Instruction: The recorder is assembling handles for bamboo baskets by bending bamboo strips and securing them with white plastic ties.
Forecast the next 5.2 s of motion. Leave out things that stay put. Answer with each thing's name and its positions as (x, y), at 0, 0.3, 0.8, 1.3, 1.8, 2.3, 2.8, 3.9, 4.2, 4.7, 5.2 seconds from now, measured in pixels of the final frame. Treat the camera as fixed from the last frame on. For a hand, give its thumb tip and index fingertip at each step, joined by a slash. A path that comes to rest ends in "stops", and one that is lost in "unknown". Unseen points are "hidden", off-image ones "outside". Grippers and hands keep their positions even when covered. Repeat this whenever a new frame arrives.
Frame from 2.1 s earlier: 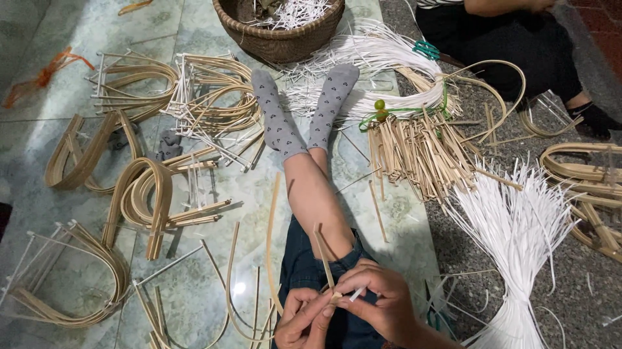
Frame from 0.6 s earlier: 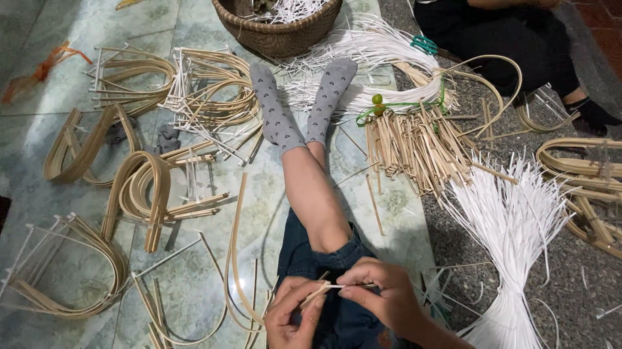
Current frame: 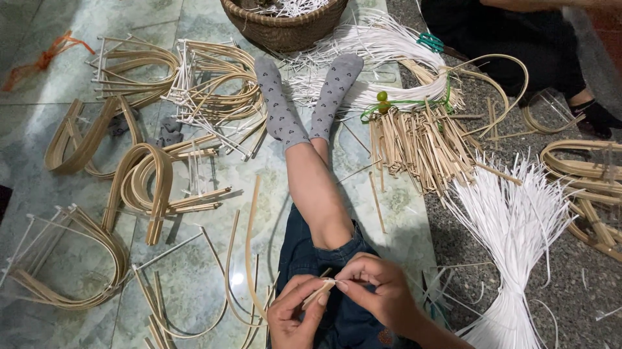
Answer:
long curved bamboo strip: (248, 262) (242, 264) (200, 270) (245, 278) (245, 281) (223, 267) (205, 266) (239, 230) (319, 218) (321, 207) (322, 207)
short bamboo stick: (318, 293) (317, 293) (324, 290) (309, 297) (314, 301) (325, 292) (337, 283) hidden hidden (360, 274) (382, 276)
white plastic tie: (342, 282) (351, 284) (343, 290) (328, 285) (339, 281) (336, 299) (346, 307) (385, 329) (338, 294) (364, 272) (378, 256)
left hand: (325, 296)/(326, 281) (325, 295)/(326, 281) (317, 293)/(327, 278) (325, 298)/(325, 291) (325, 300)/(328, 288) (332, 311)/(332, 307) (330, 291)/(335, 279) (361, 303)/(357, 284) (349, 300)/(340, 282) (326, 293)/(325, 277) (313, 293)/(315, 285)
right hand: (343, 286)/(341, 281) (341, 290)/(341, 286) (338, 299)/(341, 287) (338, 282)/(337, 275) (347, 278)/(359, 278) (340, 314)/(362, 310) (356, 340)/(347, 333) (349, 301)/(350, 300) (320, 284)/(318, 262) (394, 269)/(398, 257) (450, 216)/(436, 213)

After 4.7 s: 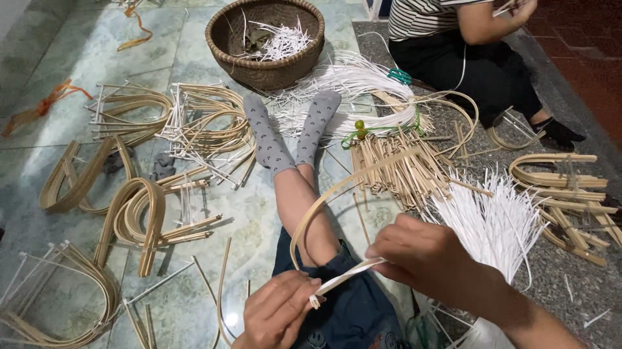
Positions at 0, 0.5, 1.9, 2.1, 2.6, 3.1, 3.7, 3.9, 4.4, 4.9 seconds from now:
long curved bamboo strip: (306, 218) (309, 221) (315, 208) (313, 208) (319, 209) (316, 203) (316, 207) (313, 211) stops
short bamboo stick: (345, 276) (369, 283) (338, 217) (338, 218) (377, 251) (336, 224) (371, 221) (334, 243) (326, 220) (316, 253)
white plastic tie: (348, 274) (364, 264) (322, 261) (327, 283) (313, 256) (327, 269) (307, 260) (316, 231) (311, 276) (306, 238)
left hand: (315, 299)/(313, 281) (305, 304)/(306, 296) (308, 271)/(312, 259) (315, 276)/(316, 262) (311, 281)/(310, 265) (300, 275)/(300, 266) (305, 278)/(300, 261) (297, 278)/(300, 267) (299, 276)/(298, 265) (301, 273)/(297, 262)
right hand: (375, 269)/(377, 256) (426, 222)/(415, 221) (338, 265)/(327, 259) (343, 302)/(353, 299) (316, 240)/(328, 243) (362, 243)/(352, 231) (308, 243)/(312, 242) (341, 200)/(336, 200) (322, 291)/(321, 292) (317, 225)/(318, 219)

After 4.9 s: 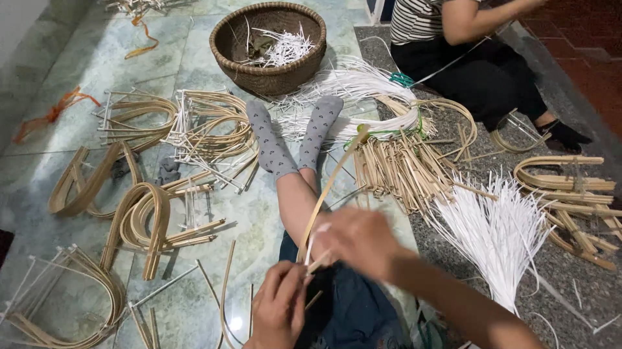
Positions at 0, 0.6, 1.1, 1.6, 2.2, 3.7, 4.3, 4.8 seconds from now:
long curved bamboo strip: (314, 215) (315, 217) (312, 213) (314, 221) (314, 223) (314, 228) (255, 196) (311, 224)
short bamboo stick: (321, 260) (336, 239) (363, 241) (404, 231) (337, 268) (309, 223) (334, 214) (370, 270)
white plastic tie: (311, 244) (305, 286) (331, 286) (323, 260) (328, 271) (296, 260) (320, 269) (328, 284)
left hand: (306, 279)/(302, 268) (315, 289)/(315, 266) (332, 292)/(333, 265) (320, 287)/(317, 270) (325, 285)/(321, 277) (257, 270)/(257, 262) (293, 255)/(294, 233) (313, 307)/(316, 298)
right hand: (322, 231)/(323, 226) (321, 272)/(314, 273) (337, 293)/(348, 287) (327, 250)/(332, 243) (327, 248)/(327, 238) (370, 189)/(361, 185) (344, 299)/(333, 292) (359, 278)/(349, 278)

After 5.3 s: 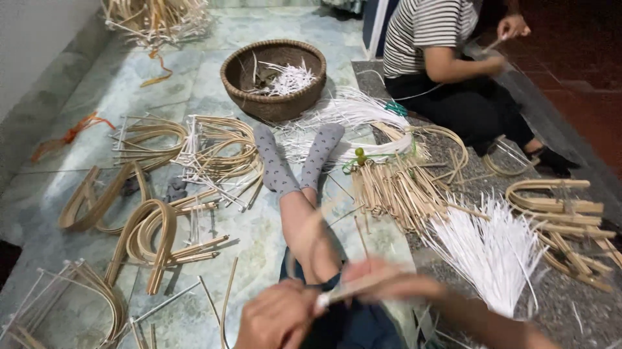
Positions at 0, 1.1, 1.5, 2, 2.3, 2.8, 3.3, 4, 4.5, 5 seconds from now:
long curved bamboo strip: (303, 238) (271, 216) (270, 220) (288, 227) (279, 229) (222, 215) (279, 224) (265, 223) (261, 221) (280, 210)
short bamboo stick: (362, 284) (351, 259) (339, 257) (334, 262) (331, 257) (267, 224) (354, 240) (334, 265) (336, 269) (341, 281)
white plastic tie: (330, 296) (342, 310) (331, 313) (326, 313) (320, 317) (392, 274) (329, 278) (336, 308) (342, 301) (355, 276)
left hand: (315, 318)/(316, 306) (302, 295)/(305, 280) (299, 296)/(300, 284) (296, 295)/(295, 286) (297, 298)/(305, 262) (246, 263)/(244, 252) (310, 286)/(318, 265) (297, 299)/(312, 268) (302, 301)/(309, 271) (313, 302)/(316, 276)

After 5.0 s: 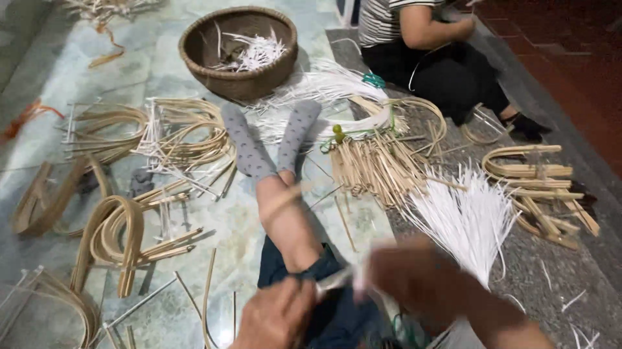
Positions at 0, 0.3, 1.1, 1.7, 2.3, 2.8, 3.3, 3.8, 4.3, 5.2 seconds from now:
long curved bamboo strip: (270, 211) (259, 230) (279, 236) (290, 229) (289, 220) (285, 228) (297, 230) (299, 234) (303, 240) (317, 245)
short bamboo stick: (333, 281) (321, 266) (347, 291) (329, 259) (315, 239) (325, 249) (329, 249) (315, 255) (316, 263) (314, 269)
white plastic tie: (347, 276) (323, 302) (337, 273) (331, 296) (327, 296) (384, 281) (349, 289) (300, 300) (308, 320) (308, 320)
left hand: (306, 303)/(308, 277) (303, 296)/(301, 277) (327, 307)/(317, 295) (306, 288)/(302, 267) (274, 266)/(282, 240) (281, 278)/(291, 250) (294, 279)/(302, 252) (278, 288)/(281, 255) (282, 296)/(288, 266) (283, 305)/(290, 272)
right hand: (366, 261)/(361, 268) (344, 296)/(343, 303) (356, 223)/(349, 228) (352, 302)/(351, 319) unknown

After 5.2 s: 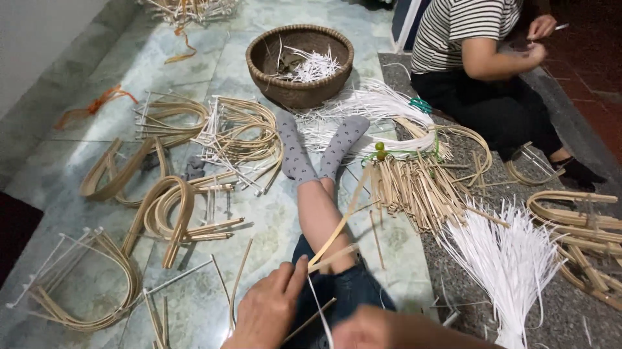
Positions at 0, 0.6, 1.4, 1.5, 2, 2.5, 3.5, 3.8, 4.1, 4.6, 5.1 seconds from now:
long curved bamboo strip: (332, 237) (308, 249) (325, 250) (312, 246) (314, 245) (318, 243) (315, 249) (296, 253) (314, 250) (301, 253) (293, 252)
short bamboo stick: (328, 260) (330, 281) (335, 269) (342, 272) (295, 253) (338, 276) (337, 284) (348, 295) (324, 277) (326, 276) (334, 282)
white plastic tie: (320, 310) (341, 283) (328, 318) (339, 301) (362, 290) (347, 280) (324, 286) (338, 278) (326, 323) (331, 317) (340, 306)
left hand: (295, 293)/(305, 262) (314, 300)/(316, 273) (305, 301)/(315, 271) (307, 302)/(318, 272) (280, 280)/(286, 264) (317, 293)/(321, 279) (319, 303)/(317, 289) (317, 309)/(321, 286) (298, 306)/(310, 276) (299, 305)/(311, 275) (309, 308)/(316, 282)
right hand: (349, 338)/(346, 344) (349, 278)/(350, 291) (343, 277)/(339, 261) (345, 256)/(341, 251) (423, 305)/(429, 312) (357, 296)/(348, 271) (339, 271)/(335, 278) (353, 262)/(350, 274) (348, 336)/(351, 344) (355, 341)/(368, 345) (357, 314)/(357, 322)

